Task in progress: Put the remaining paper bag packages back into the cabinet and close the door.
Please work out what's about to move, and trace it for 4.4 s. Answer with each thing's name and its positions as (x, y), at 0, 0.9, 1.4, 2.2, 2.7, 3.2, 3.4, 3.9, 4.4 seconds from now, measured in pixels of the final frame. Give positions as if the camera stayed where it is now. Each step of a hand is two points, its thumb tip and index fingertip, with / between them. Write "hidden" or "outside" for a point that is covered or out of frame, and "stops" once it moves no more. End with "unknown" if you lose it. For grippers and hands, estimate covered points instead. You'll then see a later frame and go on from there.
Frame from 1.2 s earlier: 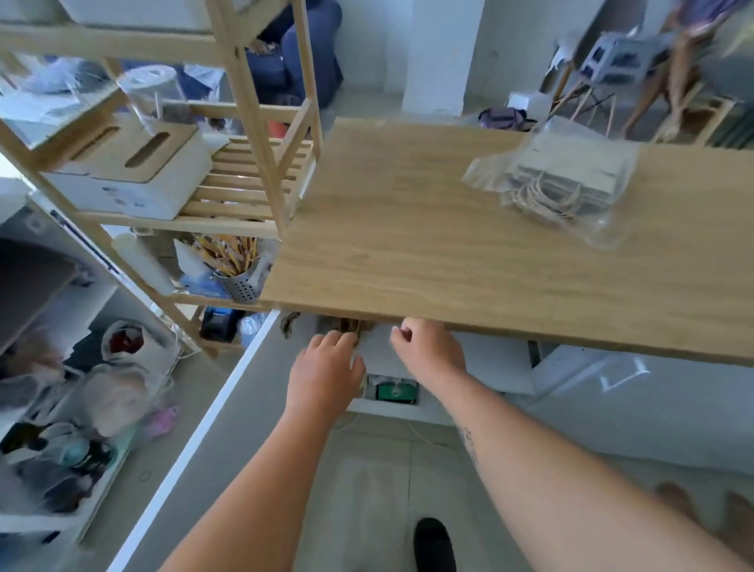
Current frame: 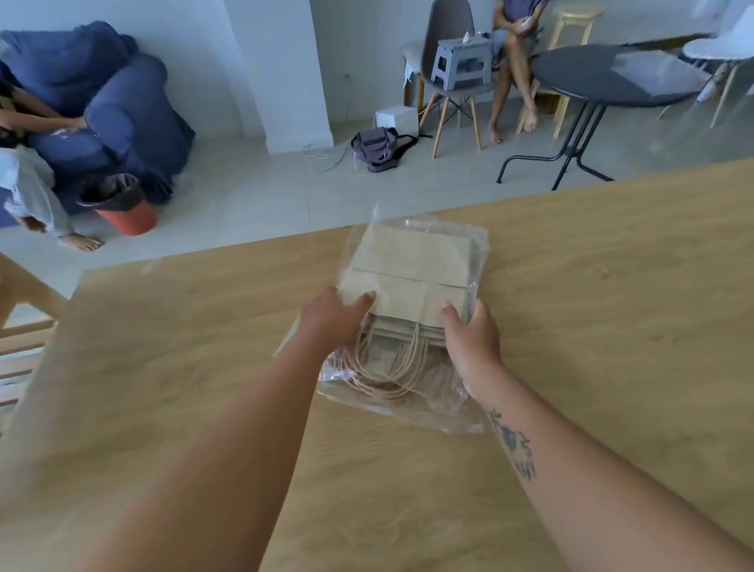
plastic-wrapped pack of brown paper bags: (403, 309) (313, 566) outside outside outside (283, 545) outside stops
left hand: (373, 290)/(338, 297) (269, 502)/(271, 494) outside outside outside outside/(281, 562) outside outside unknown
right hand: (446, 299)/(469, 298) (400, 507)/(411, 478) outside outside (336, 544)/(333, 512) (322, 510)/(345, 471) outside/(329, 538) outside outside

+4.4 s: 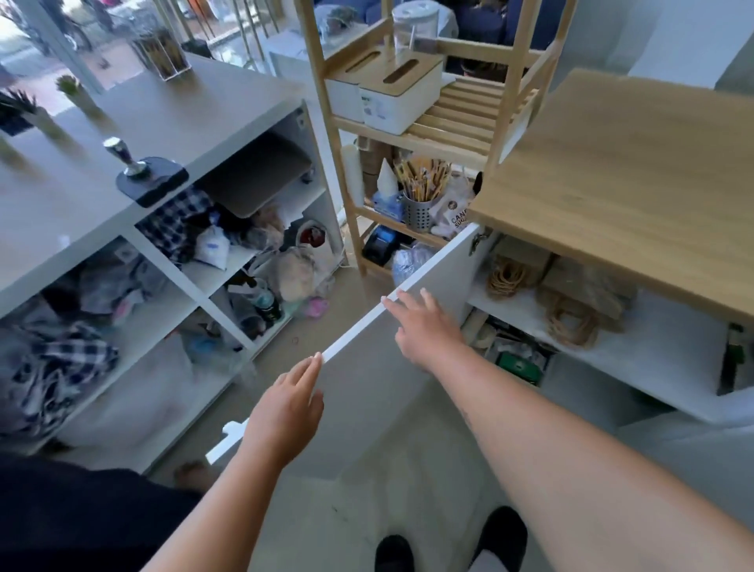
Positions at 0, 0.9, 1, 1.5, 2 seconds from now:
white cabinet door: (365, 383) (455, 420) (477, 429) (549, 399) (566, 373)
left hand: (319, 391)/(317, 350) (405, 363)/(412, 344) (438, 364)/(450, 338) (597, 365)/(609, 329) (632, 349)/(630, 306)
right hand: (404, 325)/(386, 294) (462, 395)/(460, 357) (500, 403)/(497, 358) (674, 433)/(676, 407) outside

